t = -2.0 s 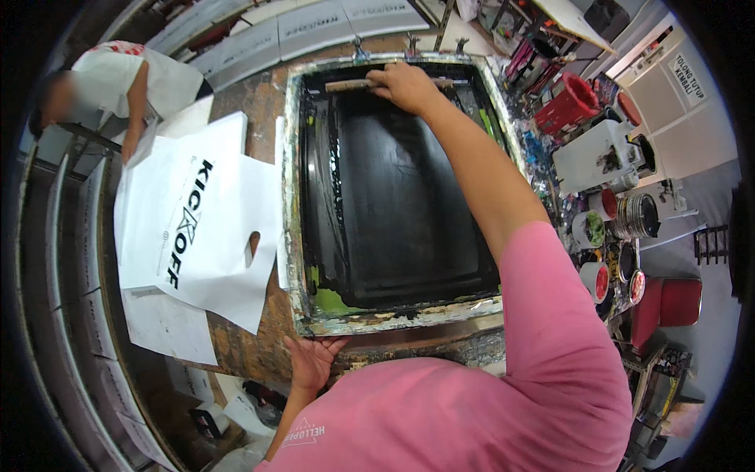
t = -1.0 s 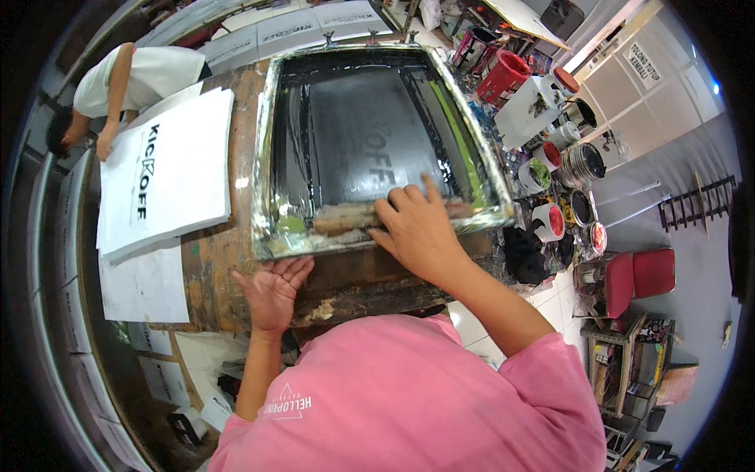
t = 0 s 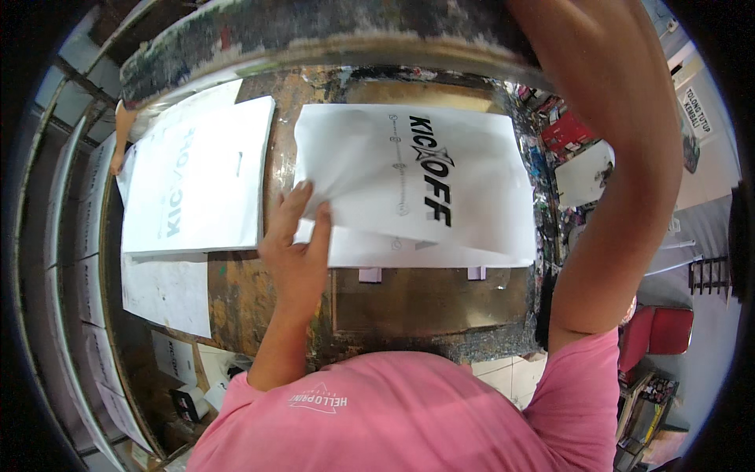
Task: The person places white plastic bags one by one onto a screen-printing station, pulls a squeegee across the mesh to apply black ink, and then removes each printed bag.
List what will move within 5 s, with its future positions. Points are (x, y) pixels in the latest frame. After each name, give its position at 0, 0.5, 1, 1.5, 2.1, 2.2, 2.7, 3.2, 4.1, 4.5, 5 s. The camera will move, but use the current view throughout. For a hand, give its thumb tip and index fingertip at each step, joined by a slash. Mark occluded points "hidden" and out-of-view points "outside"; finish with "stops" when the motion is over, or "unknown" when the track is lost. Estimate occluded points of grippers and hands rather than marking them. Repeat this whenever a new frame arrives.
wooden squeegee: (456, 52) (448, 4) (440, 218) (422, 258) (416, 120) (418, 172) (485, 214) (451, 33) (484, 8) (442, 251) (407, 89)
screen-printing frame: (354, 29) (358, 59) (374, 197) (420, 190) (420, 193) (422, 191) (459, 199) (441, 101) (361, 67) (409, 189) (415, 189)
white plastic bag: (413, 177) (250, 205) (200, 201) (200, 201) (200, 201) (200, 201) (200, 201) (200, 201) hidden hidden hidden
white plastic bag: (389, 254) (389, 254) (389, 254) (389, 254) (389, 254) (389, 254) (389, 254) (412, 191) (215, 197) (188, 187) (188, 187)
left hand: (323, 210)/(306, 188) (153, 237)/(145, 220) (239, 341)/(293, 268) (279, 314)/(328, 299) (263, 318)/(314, 299) (264, 317)/(314, 300) (193, 314)/(280, 253) (369, 284)/(325, 242) (137, 236)/(126, 228) (244, 315)/(313, 276) (283, 305)/(322, 293)
right hand: outside/(508, 8) (486, 4)/outside (437, 241)/(452, 183) (410, 277)/(408, 246) (397, 123)/(409, 115) (402, 177)/(416, 170) (455, 230)/(485, 199) (479, 11)/(534, 67) (503, 15)/outside (463, 269)/(450, 237) (394, 92)/(394, 81)

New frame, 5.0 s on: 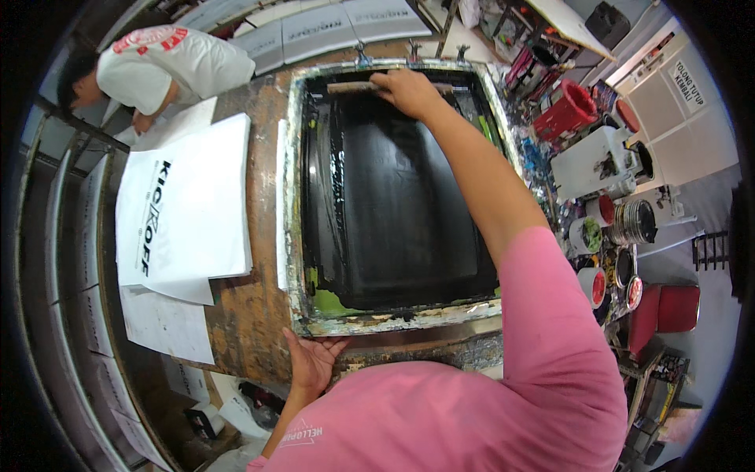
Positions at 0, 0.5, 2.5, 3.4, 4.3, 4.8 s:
wooden squeegee: (390, 88) (417, 224) hidden (457, 41) (414, 220) (404, 138)
screen-printing frame: (407, 195) (413, 201) (293, 165) (328, 132) (408, 197) (410, 194)
white plastic bag: hidden hidden (398, 203) (205, 224) (180, 108) (180, 108)
left hand: (281, 327)/(320, 309) (278, 322)/(321, 306) (368, 291)/(324, 254) (135, 226)/(116, 209) (276, 335)/(323, 318) (274, 336)/(321, 314)
right hand: (377, 93)/(377, 82) (401, 239)/(409, 218) outside/(519, 63) (497, 67)/(523, 24) (403, 240)/(404, 215) (391, 149)/(403, 138)

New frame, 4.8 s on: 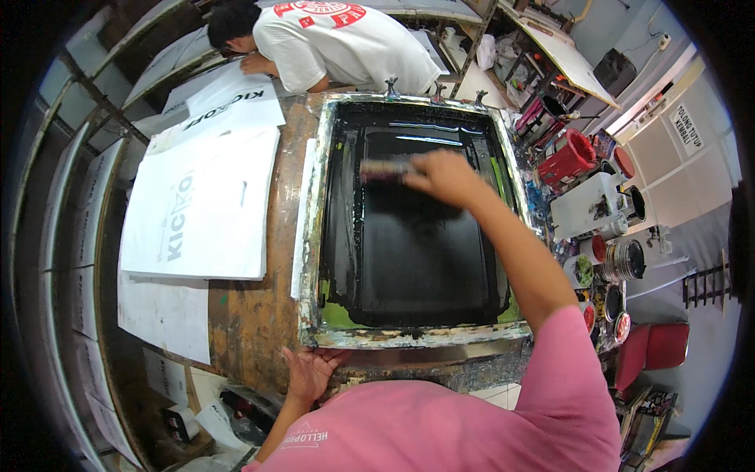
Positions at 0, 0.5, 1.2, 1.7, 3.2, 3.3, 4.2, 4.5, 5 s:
wooden squeegee: (419, 172) (454, 279) (479, 174) (493, 51) (414, 144) (414, 152) (437, 319) (479, 280) (524, 192)
screen-printing frame: (419, 224) (430, 239) (371, 95) (380, 114) (415, 228) (413, 231) (436, 236) (491, 258) (507, 230)
white plastic bag: (405, 227) (405, 227) (405, 227) (404, 213) (211, 189) stops
left hand: (277, 345)/(325, 329) (212, 348)/(293, 323) (375, 318)/(328, 275) (306, 251)/(292, 224) (285, 343)/(319, 339) (285, 344)/(318, 340) (276, 336)/(311, 320) (267, 341)/(307, 295) (374, 293)/(327, 257)
right hand: (407, 181)/(418, 172) (449, 296)/(469, 264) (532, 36)/(536, 68) (518, 60)/(521, 42) (395, 152)/(407, 140) (395, 160)/(407, 147) (414, 332)/(429, 314) (432, 295)/(463, 271) (459, 210)/(491, 166)

